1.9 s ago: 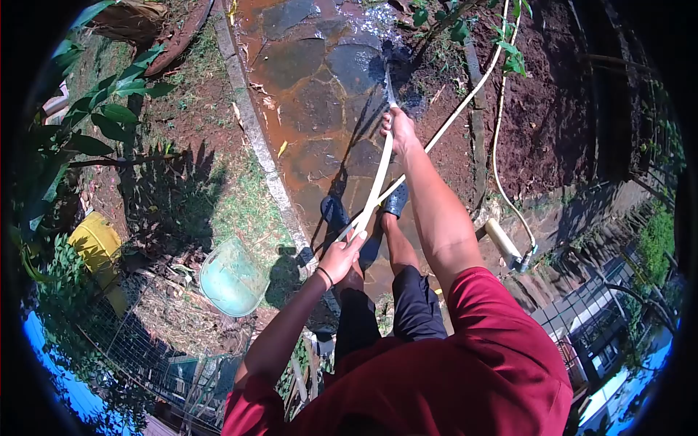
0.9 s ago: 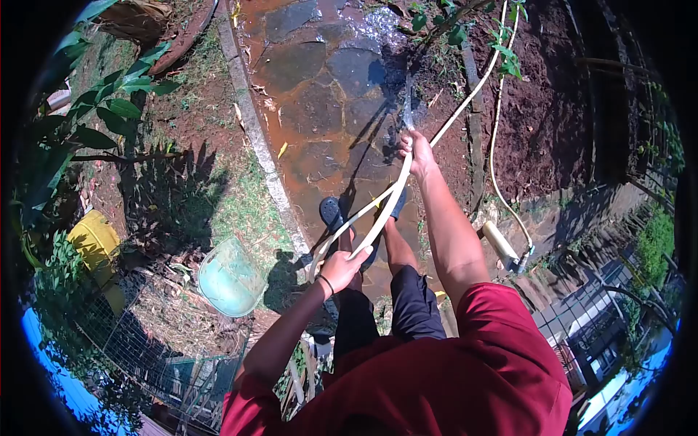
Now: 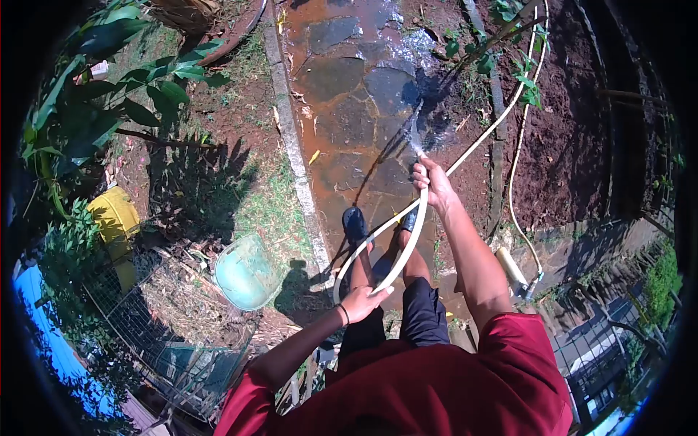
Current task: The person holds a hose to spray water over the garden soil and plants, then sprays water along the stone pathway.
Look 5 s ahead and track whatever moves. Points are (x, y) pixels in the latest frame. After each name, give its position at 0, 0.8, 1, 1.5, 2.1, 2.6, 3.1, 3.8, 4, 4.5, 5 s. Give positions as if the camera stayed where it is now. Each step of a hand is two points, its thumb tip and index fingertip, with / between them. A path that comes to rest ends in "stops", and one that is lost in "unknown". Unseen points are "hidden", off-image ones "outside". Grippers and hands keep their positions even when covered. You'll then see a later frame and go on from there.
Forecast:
pale yellow garden hose: (420, 221) (354, 241) (348, 246) (302, 309) (198, 349) (184, 360) (182, 347) (170, 348) (165, 352) (163, 359) (163, 357)
left hand: (388, 290)/(373, 306) (384, 323)/(376, 333) (370, 322)/(366, 330) (352, 364)/(347, 360) (294, 356)/(303, 346) (278, 379)/(290, 368) (278, 370)/(290, 353) (264, 362)/(280, 356) (253, 366)/(274, 361) (246, 371)/(258, 367) (247, 375)/(266, 372)
right hand: (423, 157)/(419, 157) (287, 160)/(280, 150) (280, 158)/(274, 150) (219, 261)/(220, 254) (118, 348)/(117, 346) (122, 349)/(121, 347) (115, 333)/(114, 333) (106, 336)/(106, 337) (102, 338)/(102, 338) (95, 340)/(94, 337) (100, 335)/(100, 335)

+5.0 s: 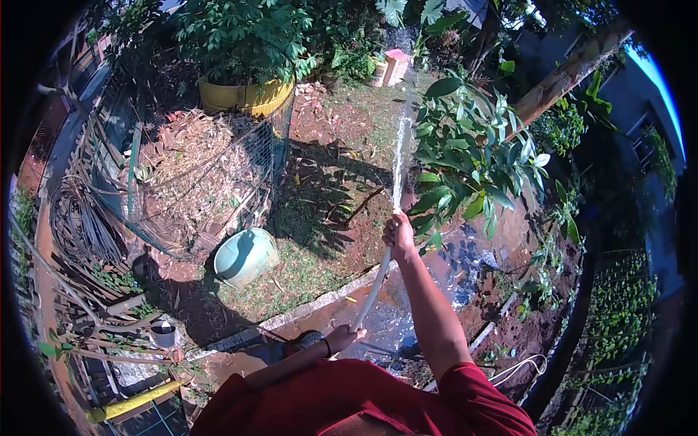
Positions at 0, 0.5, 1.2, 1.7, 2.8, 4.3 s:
left hand: (364, 331)/(358, 340) (371, 324)/(368, 333) (374, 326)/(370, 335) (372, 326)/(370, 332) (372, 338)/(359, 346) (378, 338)/(376, 344)
right hand: (395, 214)/(396, 215) (395, 201)/(396, 201) (402, 205)/(401, 204) (398, 203)/(397, 201) (388, 220)/(391, 221) (369, 211)/(370, 212)

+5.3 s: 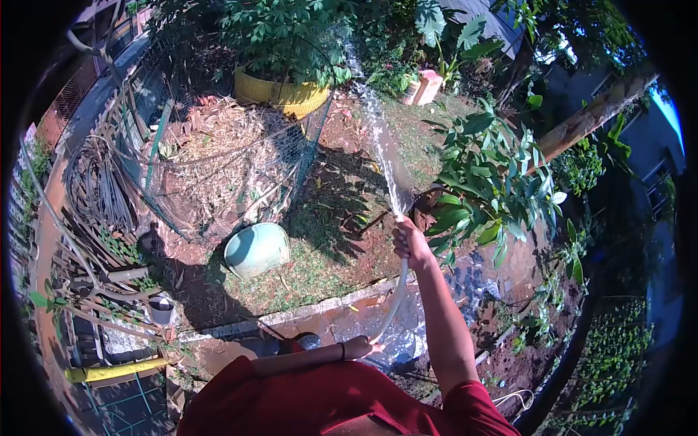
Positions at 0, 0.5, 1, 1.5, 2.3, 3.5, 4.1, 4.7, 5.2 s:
right hand: (399, 222)/(399, 222) (399, 225)/(399, 226) (397, 226)/(397, 226) (398, 226)/(397, 226) (402, 220)/(402, 221) (389, 213)/(386, 211) (389, 212)/(386, 209) (406, 212)/(405, 210) (414, 210)/(414, 210)

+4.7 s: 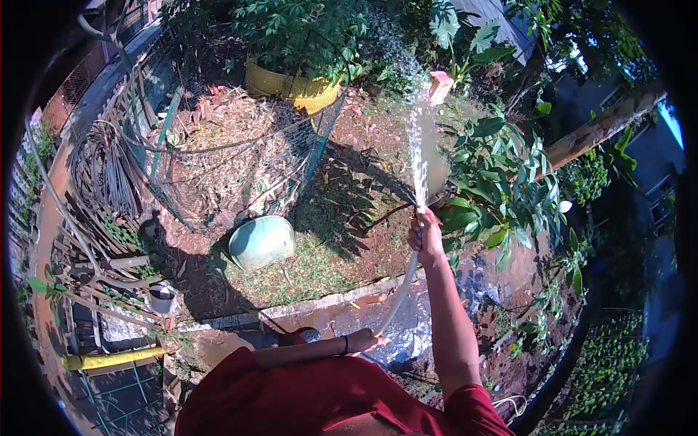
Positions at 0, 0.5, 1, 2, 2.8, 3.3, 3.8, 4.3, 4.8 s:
right hand: (420, 212)/(419, 211) (428, 211)/(428, 211) (430, 209)/(431, 207) (404, 211)/(403, 208) (405, 208)/(403, 203) (414, 209)/(413, 207) (437, 215)/(432, 215) (430, 217)/(426, 218) (433, 221)/(427, 220)

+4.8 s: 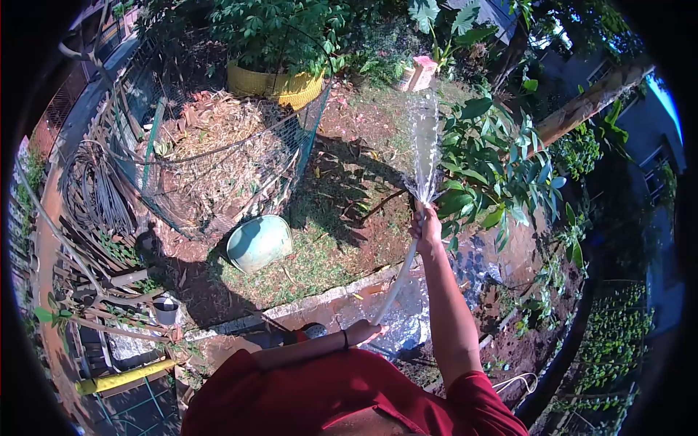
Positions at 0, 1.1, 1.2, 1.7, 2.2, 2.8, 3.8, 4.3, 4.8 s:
pale yellow garden hose: (407, 266) (414, 269) (415, 270) (419, 269) (421, 274) (420, 275) (419, 273) (433, 307) (430, 300)
left hand: (389, 327)/(378, 338) (397, 331)/(390, 339) (397, 331)/(391, 339) (401, 330)/(393, 339) (402, 331)/(393, 341) (401, 334)/(392, 342) (397, 330)/(389, 340) (388, 330)/(380, 334) (381, 336)/(375, 339)
right hand: (428, 206)/(422, 206) (429, 210)/(426, 210) (428, 211)/(425, 210) (431, 210)/(429, 209) (436, 216)/(431, 219) (430, 217)/(428, 222) (438, 214)/(435, 216) (474, 274)/(469, 275) (473, 263)/(470, 260)

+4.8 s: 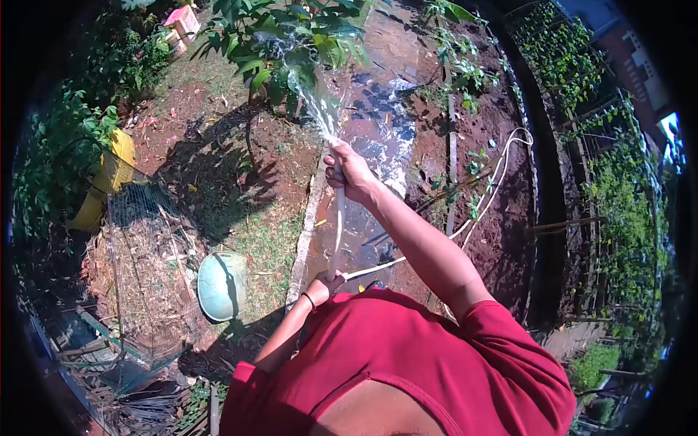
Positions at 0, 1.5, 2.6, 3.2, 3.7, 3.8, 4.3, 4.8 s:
pale yellow garden hose: (340, 215) (382, 210) (383, 224) (392, 229) (396, 236) (397, 236) (396, 225) (397, 218)
left hand: (345, 278)/(343, 284) (378, 256)/(379, 265) (386, 247)/(390, 261) (393, 251)/(398, 265) (398, 256)/(402, 268) (397, 256)/(402, 268) (386, 246)/(391, 260) (377, 256)/(376, 274)
right hand: (336, 144)/(331, 145) (388, 161)/(383, 159) (376, 179)/(373, 183) (376, 190)/(376, 195) (383, 197)/(382, 203) (387, 199)/(387, 204) (402, 181)/(400, 183) (407, 166)/(405, 168)

